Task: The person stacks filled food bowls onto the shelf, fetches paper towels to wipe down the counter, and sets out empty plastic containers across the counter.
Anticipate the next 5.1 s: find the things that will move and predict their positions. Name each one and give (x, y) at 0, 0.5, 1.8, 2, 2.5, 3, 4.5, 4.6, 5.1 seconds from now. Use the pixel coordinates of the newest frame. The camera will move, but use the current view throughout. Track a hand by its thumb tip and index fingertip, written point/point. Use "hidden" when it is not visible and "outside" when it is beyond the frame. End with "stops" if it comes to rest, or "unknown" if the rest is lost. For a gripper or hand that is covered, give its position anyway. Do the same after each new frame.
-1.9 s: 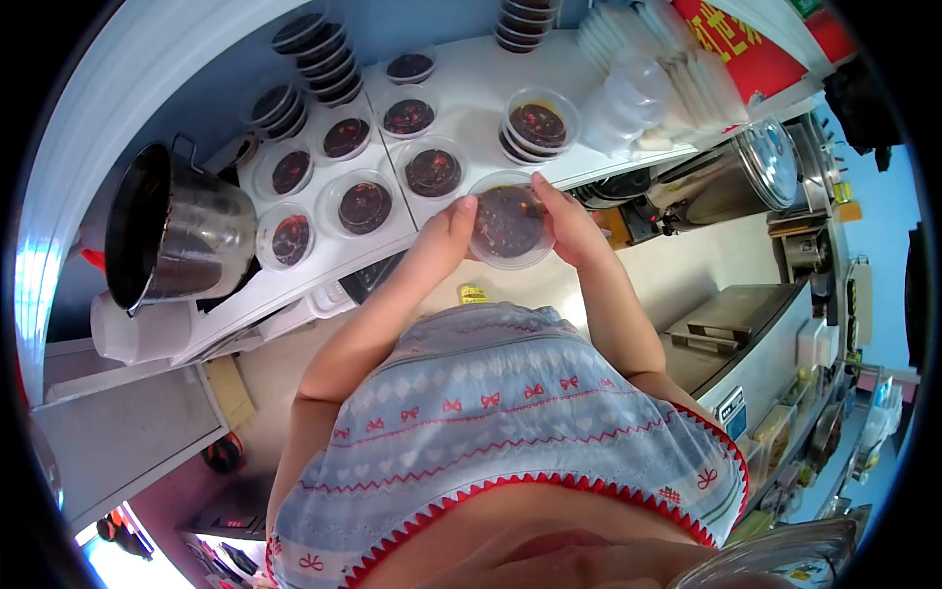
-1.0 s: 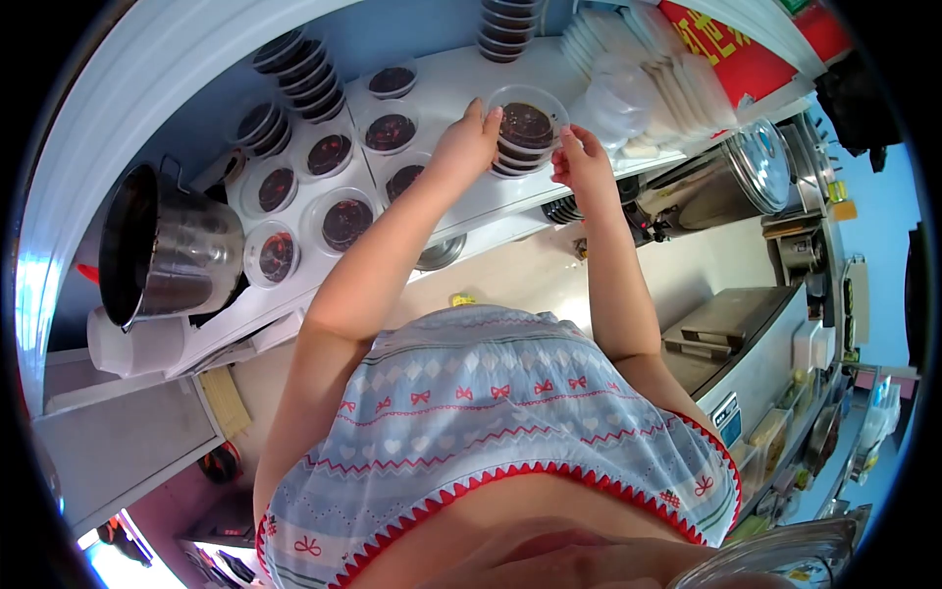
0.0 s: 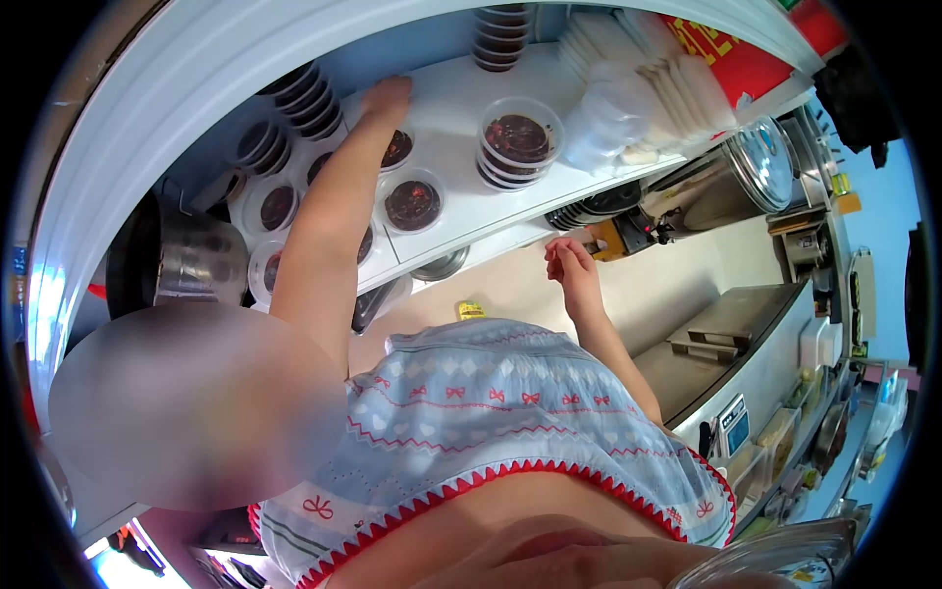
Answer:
clear lidded bowl of dark sauce: (394, 132) (413, 189) (393, 269) (401, 263) (489, 224) (520, 129) (414, 28) stops
clear lidded bowl of dark sauce: (412, 203) (412, 203) (412, 203) (412, 203) (412, 203) (412, 203) (412, 203) (412, 203) (423, 228)
left hand: (403, 100)/(405, 88) (389, 228)/(397, 216) (364, 230)/(390, 235) (378, 234)/(387, 229) (446, 190)/(468, 198) (487, 89)/(485, 103) (338, 287)/(331, 274) (349, 277)/(348, 269) (379, 237)/(404, 230)
right hand: (559, 245)/(549, 250) (481, 198)/(448, 200) (420, 202)/(405, 226) (452, 200)/(422, 208) (554, 172)/(520, 171) (568, 105)/(556, 104) (423, 109)/(431, 104) (431, 169)/(440, 156) (460, 229)/(453, 230)

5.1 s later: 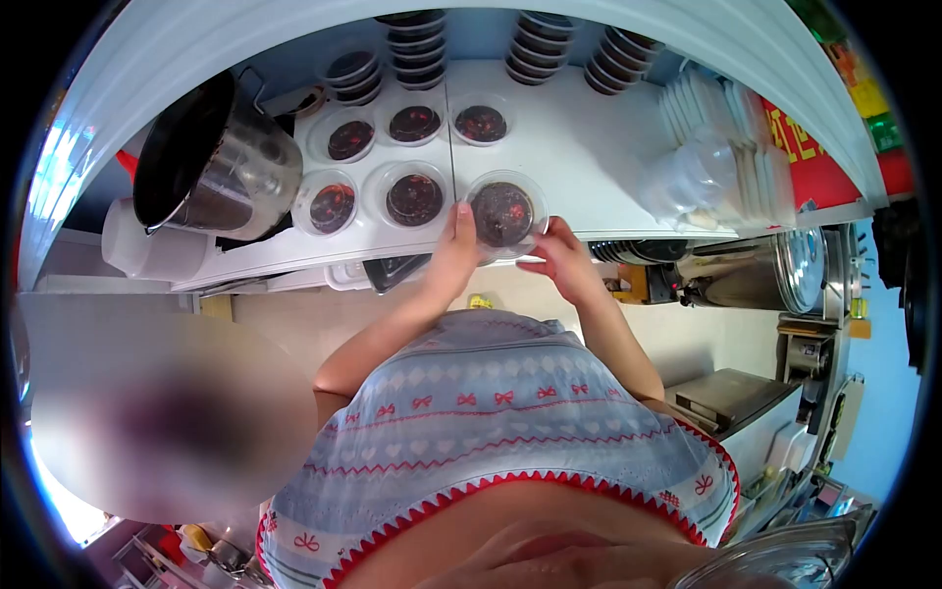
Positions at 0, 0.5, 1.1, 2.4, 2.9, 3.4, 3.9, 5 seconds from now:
clear lidded bowl of dark sauce: (503, 214) (508, 227) (493, 241) (478, 224) (474, 177) (541, 16) stops
left hand: (462, 206)/(482, 208) (469, 210)/(479, 224) (450, 207)/(474, 215) (458, 218)/(465, 212) (445, 191)/(458, 188) (392, 229)/(397, 208) (395, 248)/(407, 231) (417, 248)/(427, 234)
right hand: (540, 227)/(530, 226) (545, 197)/(523, 208) (538, 196)/(506, 204) (533, 197)/(512, 197) (531, 172)/(528, 178) outside (534, 94)/(531, 101) (511, 109)/(511, 113)

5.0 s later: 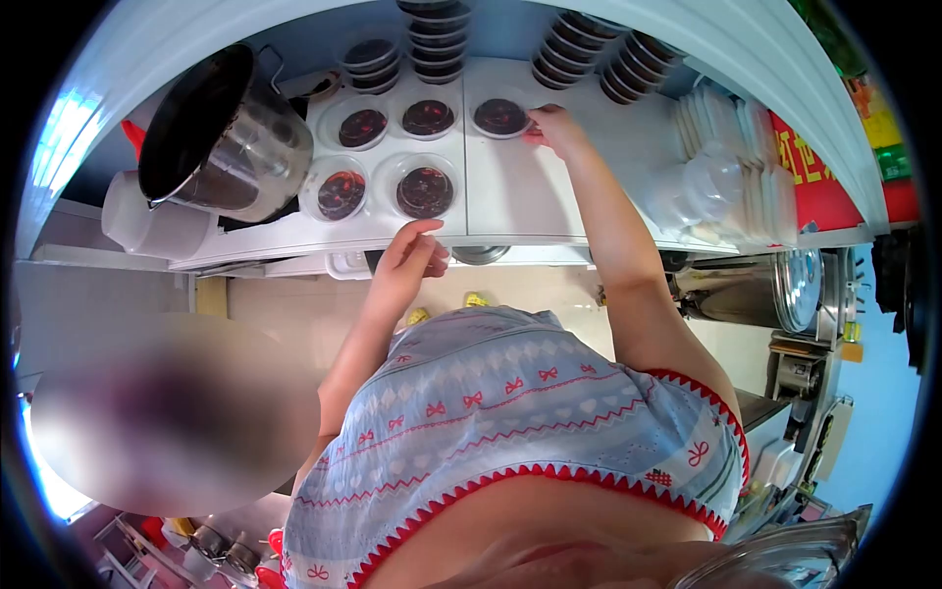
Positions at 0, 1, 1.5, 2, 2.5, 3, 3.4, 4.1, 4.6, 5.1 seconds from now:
clear lidded bowl of dark sauce: (500, 116) (526, 230) (512, 223) (512, 220) (564, 182) (546, 188) stops
clear lidded bowl of dark sauce: (424, 191) (424, 191) (424, 191) (424, 191) (420, 190) (452, 211) (436, 218) (455, 237) (496, 222) (574, 169)
left hand: (428, 241)/(439, 227) (489, 197)/(493, 220) (464, 197)/(495, 221) (485, 212)/(498, 217) (425, 232)/(428, 212) (430, 241)/(439, 241) (385, 218)/(392, 191) (411, 205)/(436, 220) (456, 188)/(466, 207) (534, 142)/(549, 155)
right hand: (528, 110)/(527, 114) (574, 202)/(540, 198) (557, 199)/(533, 192) (556, 194)/(527, 186) (599, 168)/(586, 164) (472, 178)/(472, 169) (474, 193)/(467, 197) (480, 191)/(453, 210) (538, 195)/(512, 203) (618, 171)/(597, 161)

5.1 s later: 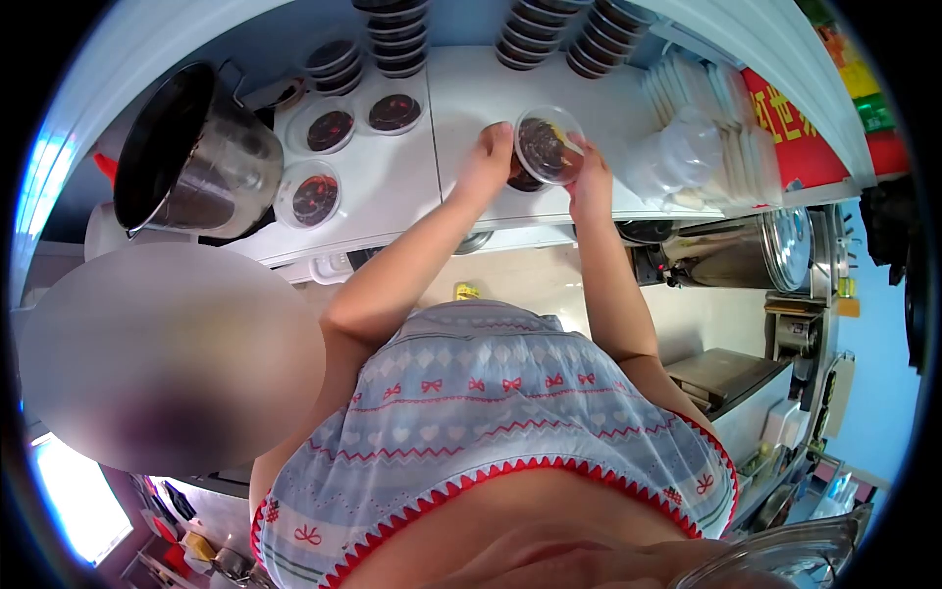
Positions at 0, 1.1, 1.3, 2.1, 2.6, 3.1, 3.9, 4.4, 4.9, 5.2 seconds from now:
clear lidded bowl of dark sauce: (546, 147) (527, 158) stops
clear lidded bowl of dark sauce: (393, 112) (394, 119) (419, 148) (428, 218) (438, 227) (455, 222) (544, 158) (534, 149) stops
clear lidded bowl of dark sauce: (313, 199) (313, 199) (313, 199) (313, 199) (313, 199) (313, 199) (313, 199) (313, 199) (351, 213) (380, 206)
left hand: (502, 124)/(519, 136) (397, 150)/(406, 131) (396, 191)/(412, 180) (376, 200)/(392, 195) (404, 184)/(420, 192) (418, 184)/(429, 212) (508, 136)/(510, 144) (388, 172)/(366, 150) (319, 227)/(314, 214) (332, 199)/(344, 185)
right hand: (591, 144)/(569, 136) (574, 143)/(583, 127) (486, 182)/(483, 155) (448, 171)/(427, 182) (455, 160)/(430, 191) (474, 164)/(457, 187) (595, 144)/(570, 137) (618, 160)/(610, 141) (367, 180)/(371, 168) (396, 167)/(397, 186)

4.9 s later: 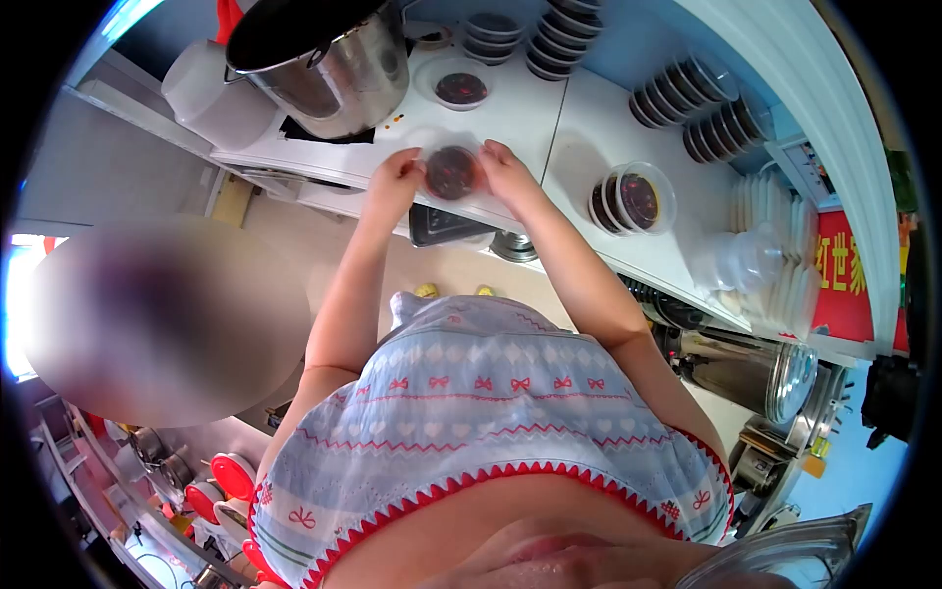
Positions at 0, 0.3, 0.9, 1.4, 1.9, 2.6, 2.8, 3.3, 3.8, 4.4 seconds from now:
clear lidded bowl of dark sauce: (450, 172) (485, 179) (523, 189) (523, 190) (619, 199) (656, 191) stops
clear lidded bowl of dark sauce: (459, 88) (459, 88) (459, 88) (459, 88) (459, 88) (459, 88) (463, 88) (504, 187) (502, 211) (504, 200)
left hand: (419, 169)/(419, 155) (452, 149)/(466, 143) (482, 150)/(498, 167) (484, 159)/(502, 183) (595, 163)/(597, 175) (449, 97)/(448, 114) (450, 93)/(450, 106) (471, 169)/(470, 174) (491, 161)/(492, 166) (467, 153)/(473, 190)
right hand: (483, 150)/(487, 142) (518, 152)/(506, 170) (573, 160)/(544, 162) (579, 178)/(545, 173) (673, 207)/(660, 195) (595, 237)/(584, 230) (534, 207)/(524, 202) (569, 162)/(547, 158) (551, 162)/(516, 172) (554, 166)/(523, 176)

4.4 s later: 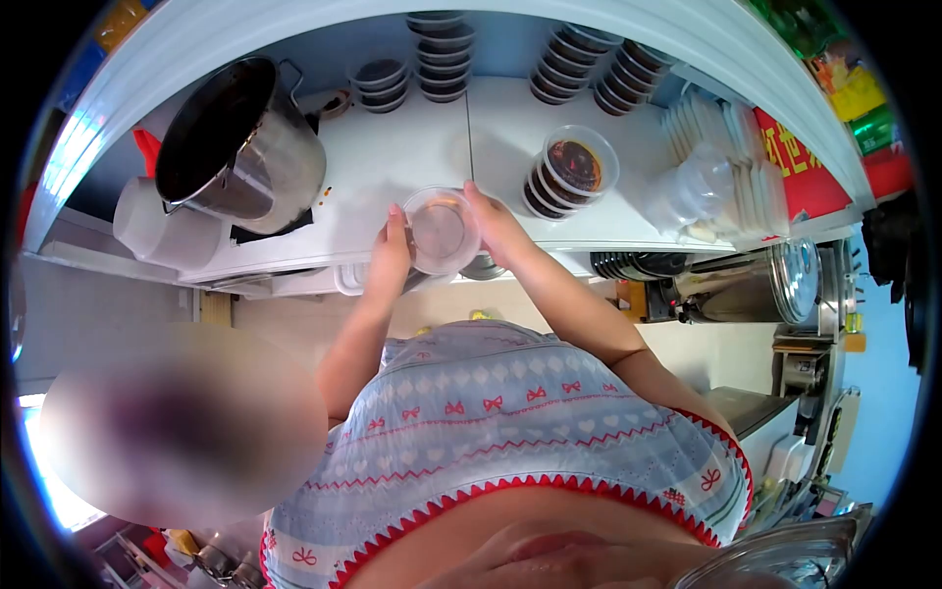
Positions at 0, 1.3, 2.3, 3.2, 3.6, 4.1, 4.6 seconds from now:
clear lidded bowl of dark sauce: (548, 196) (548, 196) (502, 110) (501, 83) stops
clear lidded bowl of dark sauce: (555, 187) (555, 187) (506, 99) (505, 72) stops
clear lidded bowl of dark sauce: (564, 177) (564, 177) (510, 88) (509, 60) stops
clear lidded bowl of dark sauce: (577, 162) (577, 162) (516, 73) (513, 46) stops
clear lidded bowl of dark sauce: (440, 231) (596, 144) (523, 53) (521, 30) stops
left hand: (389, 204)/(408, 234) (565, 124)/(560, 114) (403, 216)/(407, 203) (352, 265)/(365, 256) (333, 284)/(345, 272) (329, 287)/(338, 274) (322, 304)/(329, 291)
right hand: (470, 183)/(449, 203) (641, 143)/(636, 130) (541, 84)/(522, 84) (476, 88)/(471, 90) (458, 81)/(449, 83) (451, 83)/(449, 81) (385, 98)/(383, 99)

